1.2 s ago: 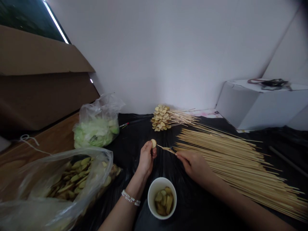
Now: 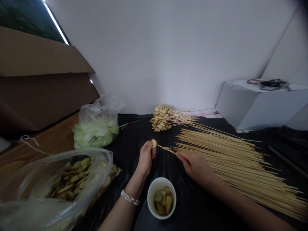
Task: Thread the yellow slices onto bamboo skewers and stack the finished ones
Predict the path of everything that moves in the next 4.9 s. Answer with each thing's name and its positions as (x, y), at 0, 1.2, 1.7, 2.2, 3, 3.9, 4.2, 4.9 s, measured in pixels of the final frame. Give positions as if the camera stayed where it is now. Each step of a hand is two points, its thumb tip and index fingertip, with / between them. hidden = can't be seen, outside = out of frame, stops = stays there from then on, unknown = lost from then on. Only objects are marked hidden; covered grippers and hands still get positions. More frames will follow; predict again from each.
bamboo skewer with yellow slices: (171, 151) (171, 151) (171, 152) (171, 153) (171, 154) (173, 149) (187, 133) (170, 109)
round yellow slice: (154, 144) (155, 144) (156, 145) (158, 146) (160, 147) (161, 143) (177, 126) (164, 105)
left hand: (153, 141)/(154, 147) (155, 141)/(155, 147) (157, 142)/(156, 148) (158, 142)/(157, 149) (161, 144)/(161, 151) (152, 142)/(160, 149) (158, 144)/(163, 150) (159, 146)/(164, 152)
right hand: (179, 156)/(175, 160) (179, 156)/(176, 160) (179, 157)/(176, 162) (178, 157)/(176, 163) (178, 158)/(176, 164) (178, 155)/(178, 157) (192, 138)/(190, 139) (172, 108)/(170, 109)

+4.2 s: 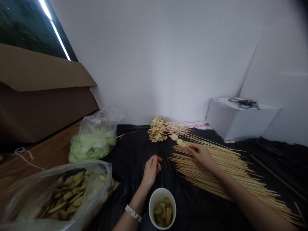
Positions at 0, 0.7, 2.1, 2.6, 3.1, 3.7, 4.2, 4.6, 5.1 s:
bamboo skewer with yellow slices: (183, 144) (167, 121) hidden hidden hidden hidden hidden hidden hidden
round yellow slice: (174, 137) (161, 118) hidden hidden hidden hidden hidden hidden hidden
right hand: (188, 148)/(186, 149) (168, 120)/(167, 121) (250, 186)/(237, 192) (193, 153)/(190, 155) (182, 155)/(180, 157) (188, 151)/(185, 154) (188, 153)/(185, 156) (190, 155)/(185, 157) (187, 154)/(186, 157)

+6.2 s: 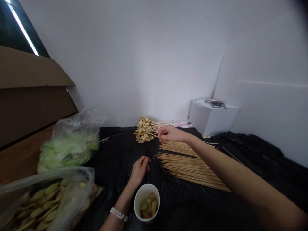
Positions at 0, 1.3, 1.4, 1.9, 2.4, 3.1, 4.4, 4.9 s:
bamboo skewer: (168, 136) (161, 161) (161, 163) (161, 163) (159, 164) (159, 164) (160, 161) (161, 162)
left hand: (149, 157)/(151, 162) (146, 155)/(148, 160) (142, 151)/(144, 155) (157, 189)/(158, 192) (151, 208)/(160, 213) (148, 209)/(155, 216) (143, 157)/(148, 154) (146, 162)/(147, 154)
right hand: (162, 139)/(159, 139) (165, 165)/(163, 165) (165, 166)/(163, 165) (165, 166)/(162, 166) (163, 167)/(160, 167) (162, 167)/(160, 168) (164, 163)/(162, 164) (163, 164)/(162, 165)

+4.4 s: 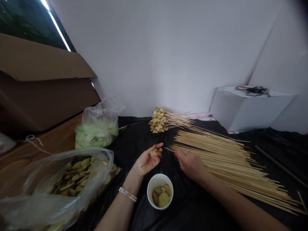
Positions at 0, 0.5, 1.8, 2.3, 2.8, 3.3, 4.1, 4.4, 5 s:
bamboo skewer: (173, 151) (174, 152) (172, 153) (173, 155) (172, 154) (173, 157) (174, 156) (175, 157) (174, 158)
round yellow slice: (154, 152) (158, 152) (159, 148) (160, 149) (156, 147) (158, 148) (160, 149) stops
left hand: (156, 146)/(161, 143) (158, 151)/(160, 143) (160, 147)/(160, 147) (163, 149)/(162, 149) (159, 146)/(158, 146) (161, 147)/(160, 148) (163, 148)/(163, 149) (165, 149)/(165, 150) (163, 147)/(163, 149)
right hand: (177, 154)/(175, 155) (176, 155)/(175, 156) (178, 158)/(172, 154) (178, 159)/(173, 157) (176, 157)/(175, 160) (177, 159)/(176, 163) stops

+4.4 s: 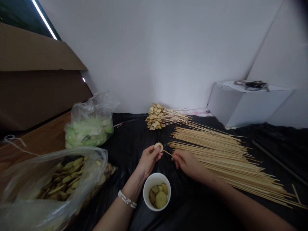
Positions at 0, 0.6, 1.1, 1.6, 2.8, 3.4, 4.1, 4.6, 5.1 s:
bamboo skewer: (172, 155) (171, 156) (172, 156) (171, 153) (171, 152) (171, 155) (171, 153) (166, 151) (165, 150)
left hand: (162, 147)/(162, 148) (160, 145)/(161, 147) (161, 146)/(162, 148) (159, 144)/(160, 146) (162, 145)/(162, 146) (162, 145)/(163, 148) (159, 144)/(161, 147) (162, 145)/(165, 149) (166, 148)/(168, 152)
right hand: (174, 156)/(175, 165) (174, 156)/(173, 163) (174, 156)/(172, 162) (174, 157)/(172, 160) (175, 155)/(172, 157) (172, 155)/(172, 163) (174, 156)/(172, 161) (169, 153)/(169, 160) (169, 153)/(168, 159)

